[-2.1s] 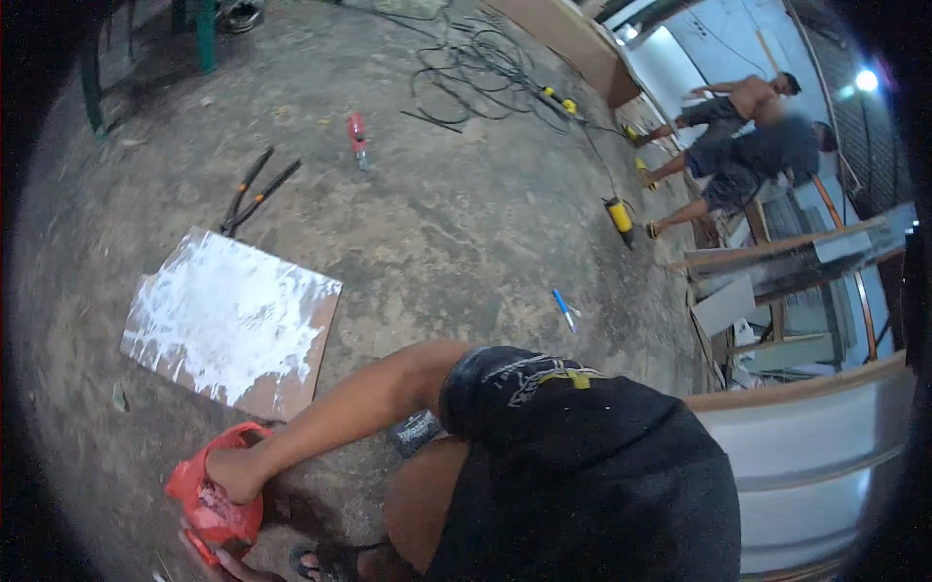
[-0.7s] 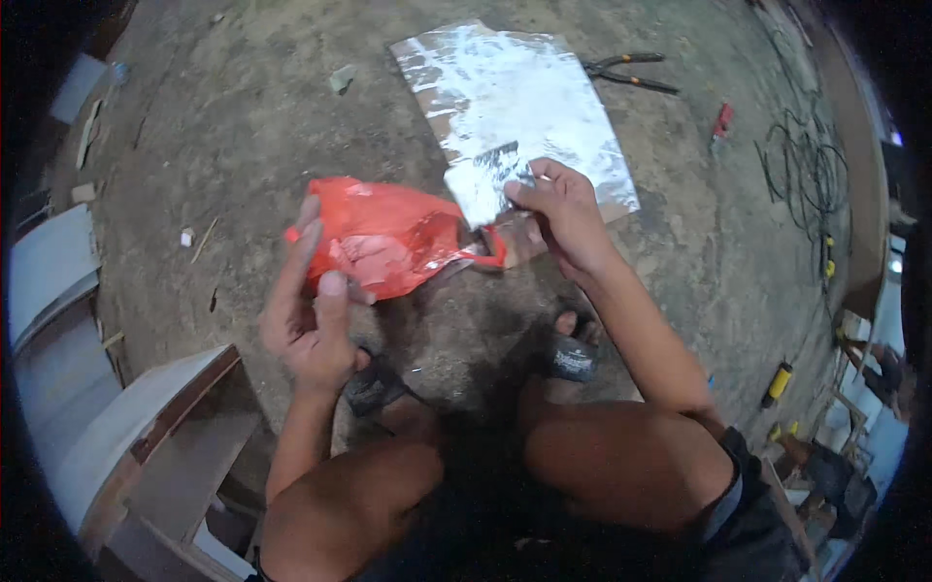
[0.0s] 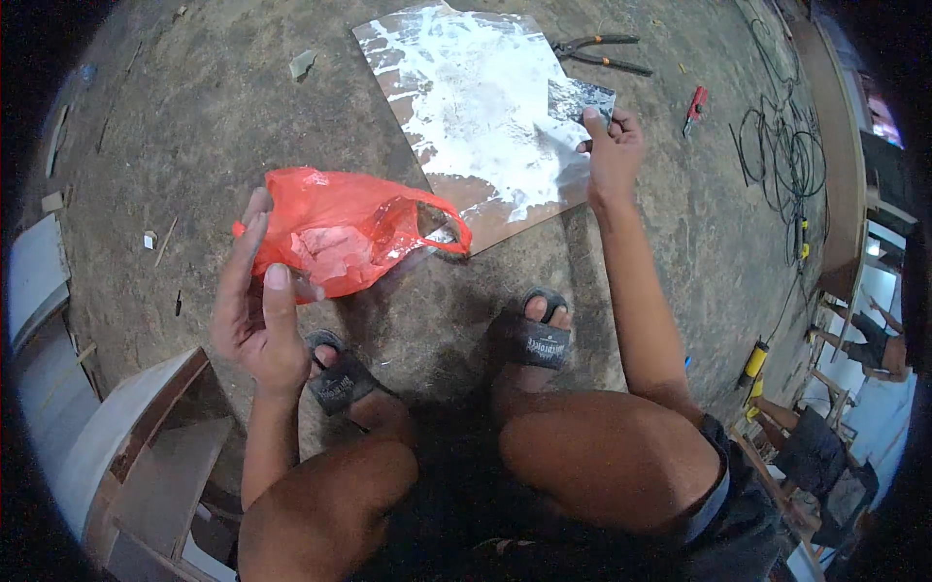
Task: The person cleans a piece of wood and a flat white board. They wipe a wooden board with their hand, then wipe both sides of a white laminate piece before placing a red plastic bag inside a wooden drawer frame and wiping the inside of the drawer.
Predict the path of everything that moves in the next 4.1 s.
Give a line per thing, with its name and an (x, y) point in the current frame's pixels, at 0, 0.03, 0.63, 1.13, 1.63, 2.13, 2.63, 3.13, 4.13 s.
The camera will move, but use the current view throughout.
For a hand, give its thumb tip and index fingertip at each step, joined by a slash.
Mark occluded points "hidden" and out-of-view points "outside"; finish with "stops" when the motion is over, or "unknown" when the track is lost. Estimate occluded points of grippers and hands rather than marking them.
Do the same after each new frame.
red plastic bag: (338, 230) (339, 230) (337, 230) (337, 231) (335, 233) (345, 227) (331, 233) (305, 260) (321, 227)
small flat metal scraper: (578, 111) (580, 111) (596, 89) (592, 91) (581, 98) (631, 118) (432, 231) (395, 238) (297, 259)
left hand: (271, 267)/(253, 211) (271, 267)/(252, 212) (271, 266)/(252, 211) (279, 261)/(258, 202) (272, 269)/(253, 212) (272, 267)/(253, 213) (282, 286)/(268, 234) (236, 301)/(225, 228) (270, 272)/(240, 233)
right hand: (590, 110)/(598, 108) (590, 110)/(598, 108) (604, 103)/(613, 103) (600, 106)/(611, 108) (591, 109)/(603, 112) (623, 132)/(617, 132) (460, 231)/(467, 221) (366, 267)/(358, 254) (366, 248)/(367, 178)

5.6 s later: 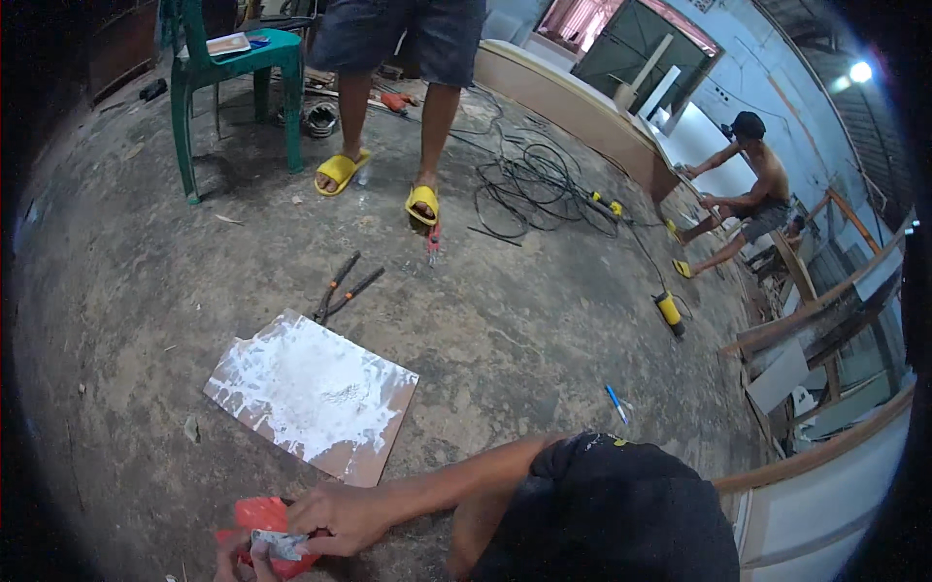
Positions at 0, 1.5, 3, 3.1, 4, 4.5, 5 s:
red plastic bag: (265, 524) (261, 533) (244, 524) (248, 530) (266, 523) (263, 541) (315, 530)
small flat metal scraper: (280, 546) (317, 563) (294, 497) (301, 497) (294, 483) (347, 429) (353, 425)
left hand: (257, 543)/(244, 531) (286, 549)/(289, 556) outside/(209, 550) outside/(205, 551) (337, 556)/(267, 512) (264, 561)/(260, 559) (359, 571)/(350, 563)
right hand: (308, 552)/(304, 541) (335, 572)/(331, 564) (313, 503)/(316, 500) (320, 496)/(322, 493) (307, 484)/(307, 473) (355, 422)/(360, 412) (349, 581)/(287, 547)

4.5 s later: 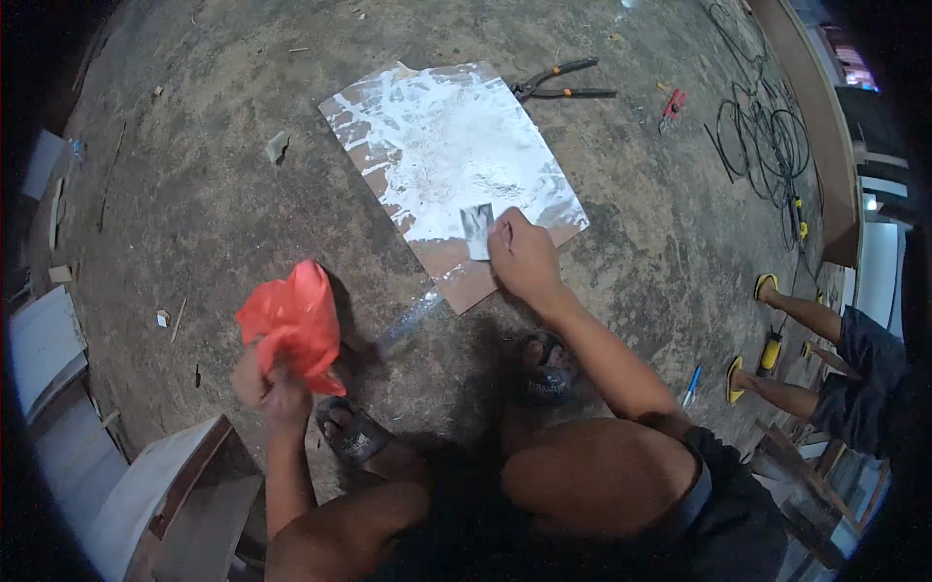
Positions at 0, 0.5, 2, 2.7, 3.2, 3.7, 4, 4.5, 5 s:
red plastic bag: (296, 323) (377, 351) (373, 373) (377, 372) (383, 371) (373, 368) (377, 367) (376, 356) (367, 358)
left hand: (282, 351)/(278, 344) (421, 461)/(405, 430) (348, 402)/(309, 338) (356, 394)/(354, 362) (363, 381)/(348, 350) (336, 366)/(308, 319) (345, 372)/(319, 315) (345, 370)/(333, 321) (339, 376)/(325, 328)
right hand: (497, 230)/(509, 222) (373, 422)/(324, 349) (401, 417)/(393, 401) (393, 392)/(393, 373) (398, 380)/(401, 352) (380, 386)/(396, 370) (384, 384)/(398, 372) (381, 410)/(390, 382) (386, 402)/(402, 383)

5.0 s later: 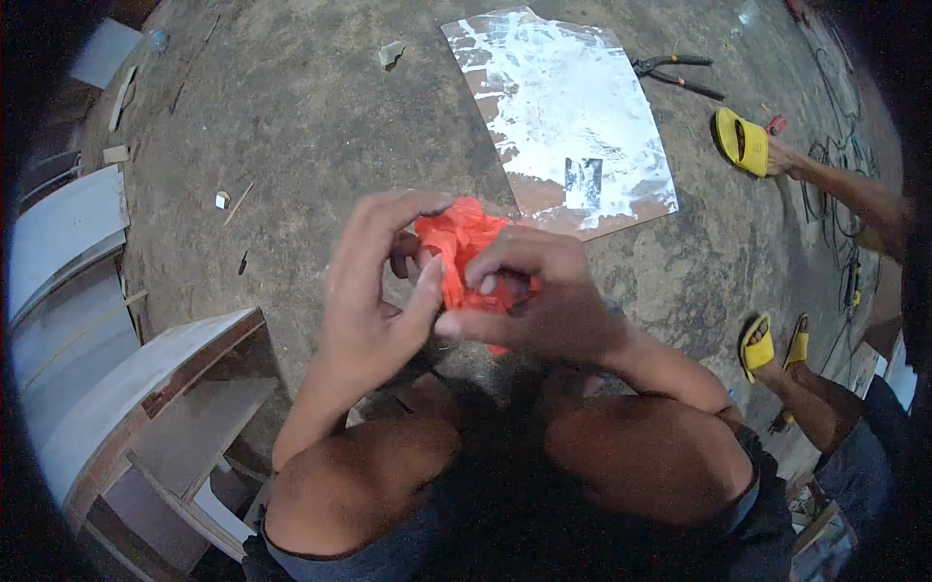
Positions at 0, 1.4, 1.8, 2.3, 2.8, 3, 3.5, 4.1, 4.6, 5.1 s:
red plastic bag: (466, 250) (474, 257) (470, 255) (486, 251) (497, 254) (486, 254) (479, 185) hidden hidden hidden
left hand: (429, 261)/(435, 203) (440, 273)/(431, 201) (443, 279)/(459, 213) (454, 284)/(443, 232) (440, 315)/(431, 287) (473, 311)/(474, 244) (496, 251)/(501, 252) unknown
right hand: (468, 304)/(491, 289) (487, 267)/(487, 240) (473, 289)/(478, 265) (545, 188)/(541, 205) (555, 263)/(557, 264) (535, 258)/(544, 257) (553, 109)/(590, 156) unknown

